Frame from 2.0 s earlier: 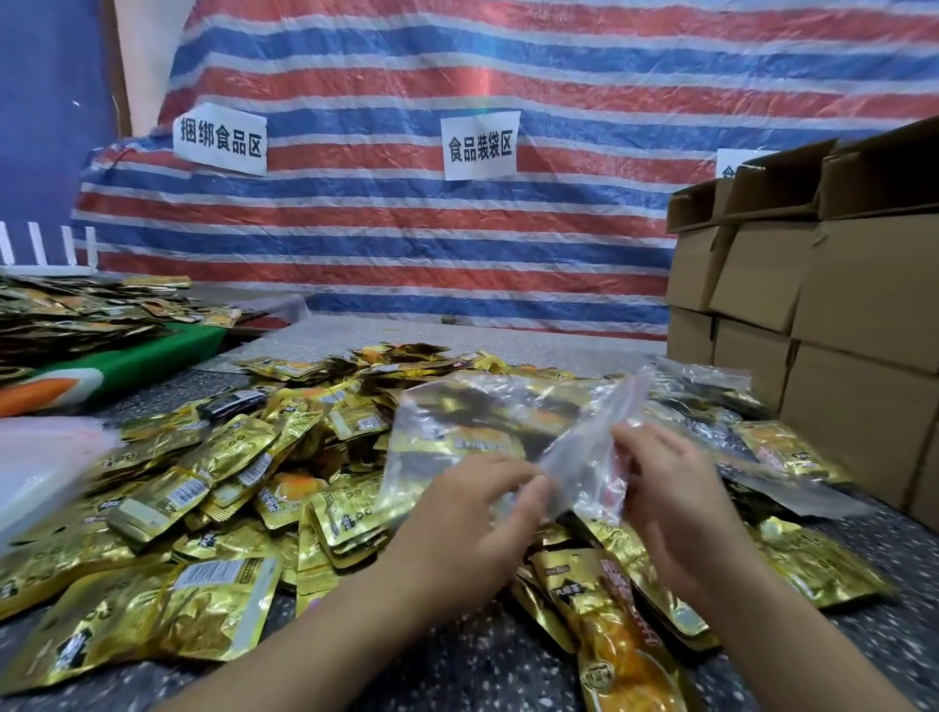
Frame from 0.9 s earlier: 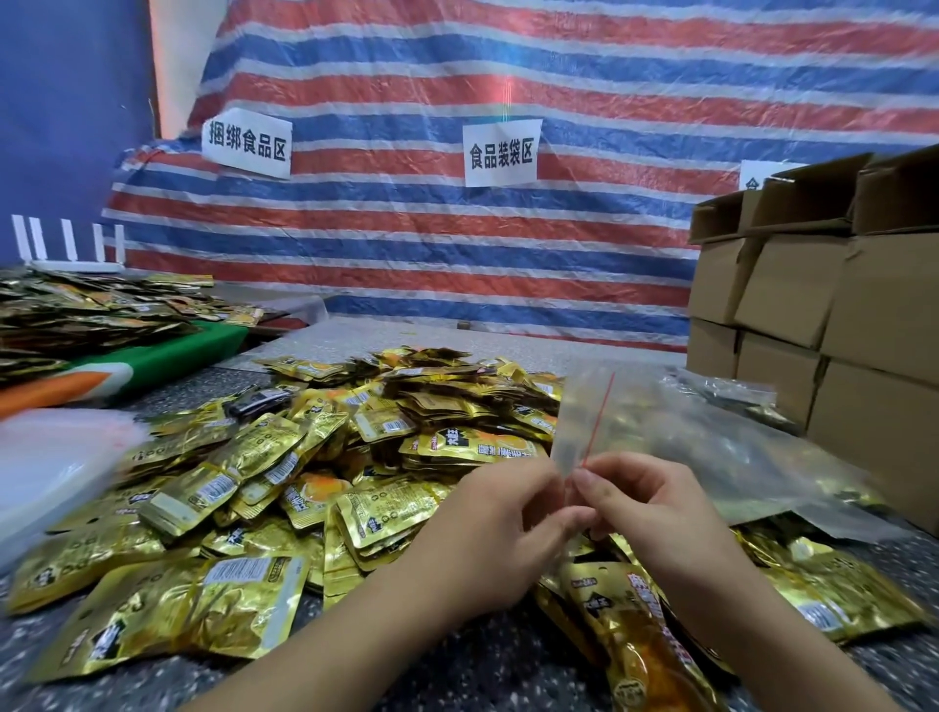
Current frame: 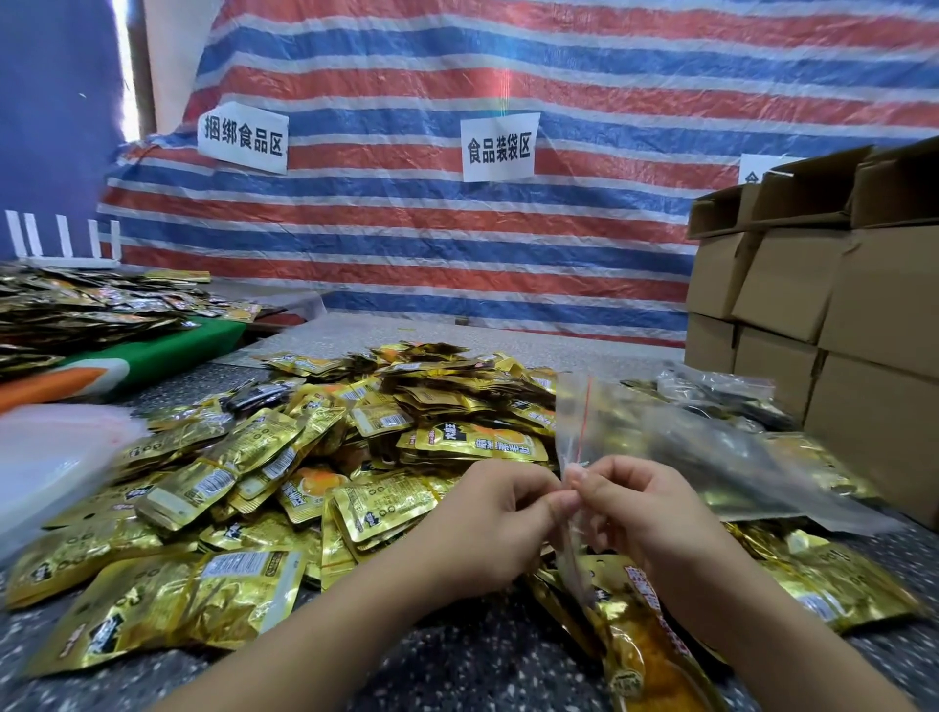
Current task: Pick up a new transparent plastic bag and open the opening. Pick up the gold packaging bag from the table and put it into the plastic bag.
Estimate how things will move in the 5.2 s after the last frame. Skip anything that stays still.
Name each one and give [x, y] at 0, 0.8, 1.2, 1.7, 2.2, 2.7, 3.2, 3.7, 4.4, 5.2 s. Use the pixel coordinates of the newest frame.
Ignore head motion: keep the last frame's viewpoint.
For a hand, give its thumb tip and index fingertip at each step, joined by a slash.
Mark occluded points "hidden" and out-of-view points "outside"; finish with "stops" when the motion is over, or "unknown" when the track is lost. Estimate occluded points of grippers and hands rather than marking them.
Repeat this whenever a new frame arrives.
transparent zip bag: [697, 462] [706, 467] [645, 479] [554, 542] [549, 581] [548, 574] [536, 565] [553, 573] [574, 598] [565, 620]
gold snack packet with orange picture: hidden hidden hidden hidden hidden hidden hidden [475, 356] [621, 383] [568, 445]
left hand: [576, 494]/[567, 533] [626, 571]/[599, 511] [558, 464]/[544, 481] [470, 364]/[450, 427] [480, 415]/[431, 470] [460, 447]/[434, 480] [468, 459]/[467, 477] [474, 461]/[476, 479] [494, 474]/[504, 481] [502, 481]/[524, 482]
right hand: [566, 478]/[572, 508] [614, 453]/[607, 479] [652, 436]/[657, 477] [641, 405]/[587, 452] [574, 482]/[574, 496] [585, 383]/[583, 401] [495, 394]/[453, 372] [514, 361]/[492, 360] [630, 389]/[603, 370] [574, 458]/[557, 424]

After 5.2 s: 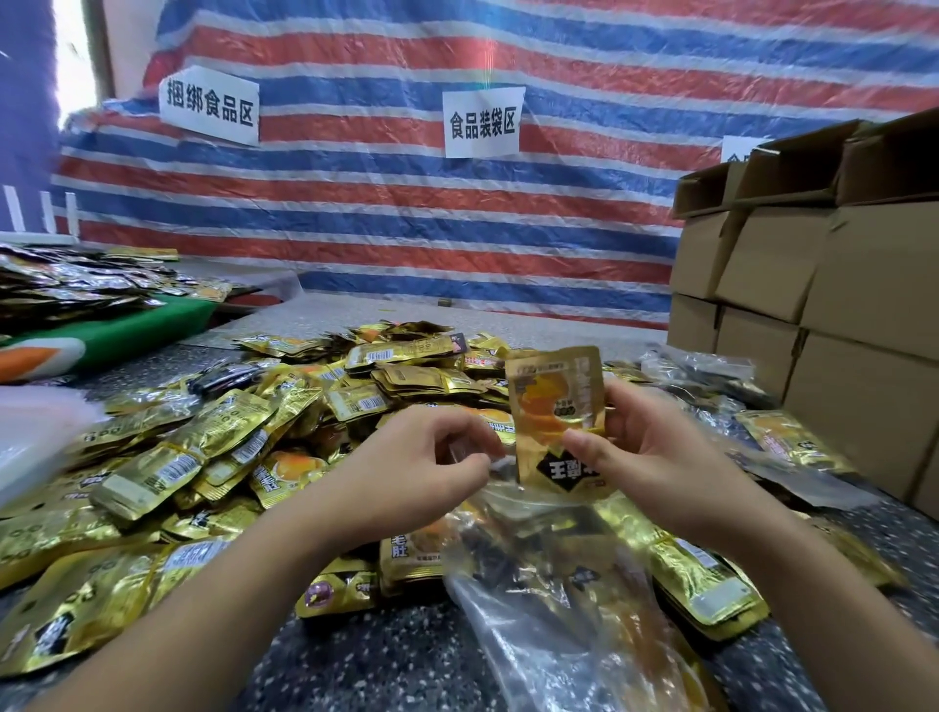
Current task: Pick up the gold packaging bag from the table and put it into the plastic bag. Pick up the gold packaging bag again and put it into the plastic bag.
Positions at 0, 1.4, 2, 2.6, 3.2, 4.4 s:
transparent zip bag: [555, 602] [527, 582] [517, 543] [505, 521] [485, 546] [492, 533]
gold snack packet with orange picture: [558, 423] [539, 545] [520, 565] [492, 591] [466, 633] [472, 625]
left hand: [489, 461]/[511, 462] [504, 431]/[514, 470] [475, 361]/[512, 408] [483, 379]/[519, 393] [470, 391]/[483, 440] [460, 399]/[483, 417]
right hand: [564, 436]/[546, 401] [554, 454]/[562, 492] [588, 413]/[578, 412] [597, 378]/[591, 372] [557, 443]/[549, 445] [541, 376]/[528, 354]

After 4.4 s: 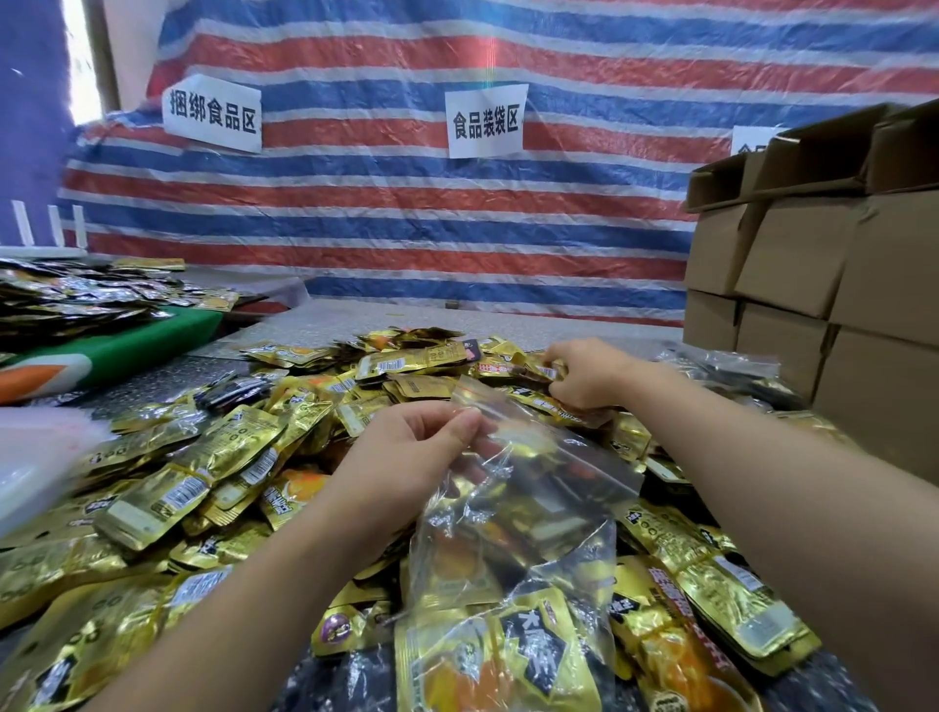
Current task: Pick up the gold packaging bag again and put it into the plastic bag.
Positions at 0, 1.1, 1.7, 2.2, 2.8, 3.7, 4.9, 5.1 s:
transparent zip bag: [514, 558] [506, 584] [501, 595] [498, 584] [501, 590] [489, 527] [537, 572] [533, 571]
gold snack packet with orange picture: [496, 661] [486, 671] [488, 678] [485, 674] [487, 683] [478, 642] [545, 698] [541, 702]
gold snack packet with barcode: [560, 391] [647, 380] [573, 448] [561, 471] [542, 520] [494, 506] [540, 574] [538, 579]
left hand: [475, 414]/[499, 433] [490, 427]/[507, 439] [518, 424]/[540, 453] [504, 415]/[540, 447] [494, 406]/[521, 436] [419, 355]/[462, 370] [459, 394]/[491, 423] [455, 389]/[486, 411]
right hand: [556, 383]/[540, 359] [662, 392]/[637, 363] [581, 457]/[570, 404] [575, 471]/[540, 430] [554, 456]/[559, 505] [574, 443]/[543, 460] [607, 413]/[590, 445] [606, 421]/[591, 440]

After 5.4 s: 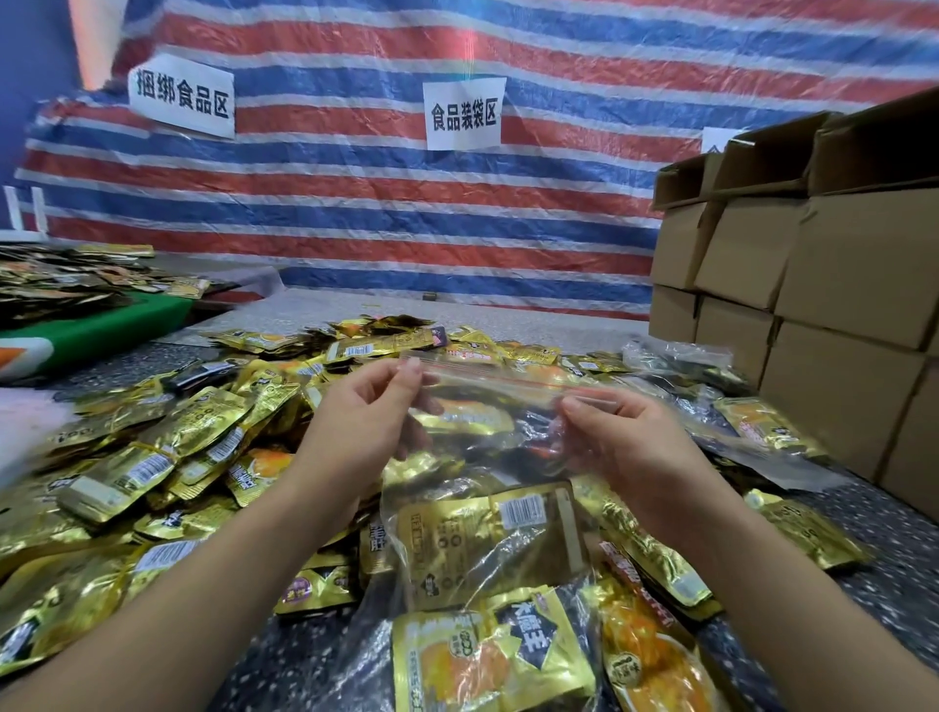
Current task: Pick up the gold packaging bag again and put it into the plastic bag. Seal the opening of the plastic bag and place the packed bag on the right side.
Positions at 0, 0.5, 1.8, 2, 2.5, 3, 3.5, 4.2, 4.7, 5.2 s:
left hand: [413, 363]/[437, 381] [419, 372]/[445, 386] [418, 377]/[433, 391] [417, 374]/[432, 390] [416, 376]/[430, 391] [417, 368]/[428, 388] [406, 358]/[417, 385] [408, 358]/[420, 384] [403, 357]/[418, 380] [446, 381]/[469, 408]
right hand: [563, 409]/[546, 410] [433, 374]/[439, 361] [424, 377]/[437, 398] [424, 375]/[434, 396] [424, 376]/[437, 396] [421, 375]/[434, 394] [449, 379]/[467, 398] [563, 406]/[576, 425] [562, 409]/[573, 429] [561, 416]/[563, 432]

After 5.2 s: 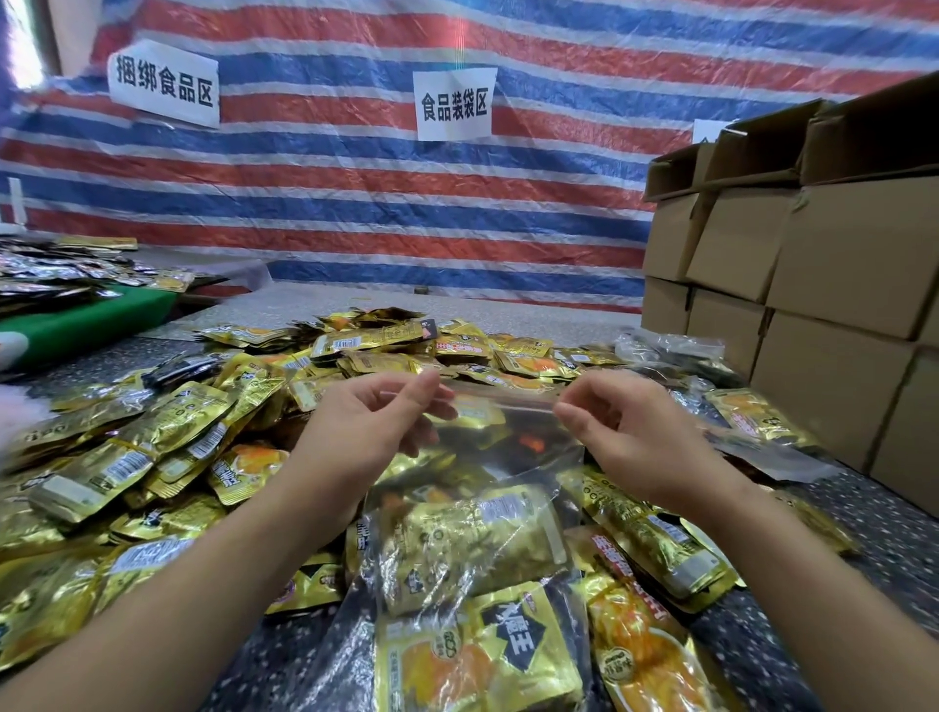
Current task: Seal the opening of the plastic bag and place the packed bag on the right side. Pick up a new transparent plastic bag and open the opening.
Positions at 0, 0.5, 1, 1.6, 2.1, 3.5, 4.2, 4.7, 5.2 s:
transparent zip bag: [469, 546] [468, 537] [456, 531] [575, 353] [714, 423] stops
gold snack packet with orange picture: [477, 652] [474, 652] [461, 647] [508, 416] hidden hidden hidden hidden hidden
gold snack packet with barcode: [471, 548] [468, 540] [453, 538] [540, 341] hidden hidden hidden hidden hidden
transparent zip bag: hidden hidden hidden hidden hidden hidden outside [101, 488] [395, 474]
left hand: [434, 373]/[458, 400] [410, 358]/[444, 387] [397, 344]/[436, 360] [343, 319]/[386, 348] [377, 341]/[409, 368] [142, 361]/[124, 359] outside [195, 333]/[188, 335] [536, 465]/[524, 471]
right hand: [553, 408]/[555, 424] [554, 400]/[561, 421] [524, 436]/[505, 451] [604, 370]/[584, 381] [690, 405]/[656, 400] [532, 415]/[577, 480] [515, 443]/[561, 501] [512, 440]/[553, 498] [564, 386]/[526, 460]

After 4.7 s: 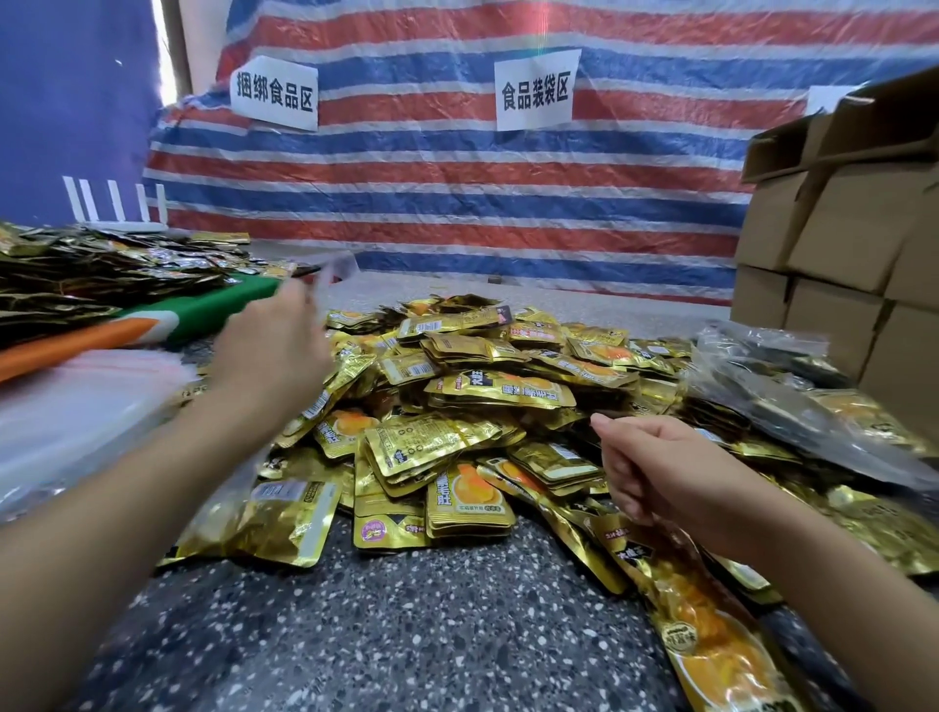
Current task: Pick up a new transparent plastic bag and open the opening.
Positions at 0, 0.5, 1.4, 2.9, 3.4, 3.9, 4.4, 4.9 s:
transparent zip bag: [242, 433] [475, 440] [487, 465] [510, 509] [514, 542] [530, 551] [550, 513] [527, 489]
left hand: [311, 310]/[305, 312] [608, 443]/[596, 448] [608, 421]/[579, 444] [611, 429]/[598, 477] [560, 430]/[577, 462] [576, 438]/[612, 440] [610, 460]/[586, 490] [551, 427]/[510, 455]
right hand: [585, 418]/[625, 476] [640, 370]/[598, 439] [602, 432]/[592, 449] [579, 467]/[575, 483] [585, 424]/[605, 452] [628, 422]/[641, 448] [642, 414]/[652, 421] [628, 438]/[611, 432]

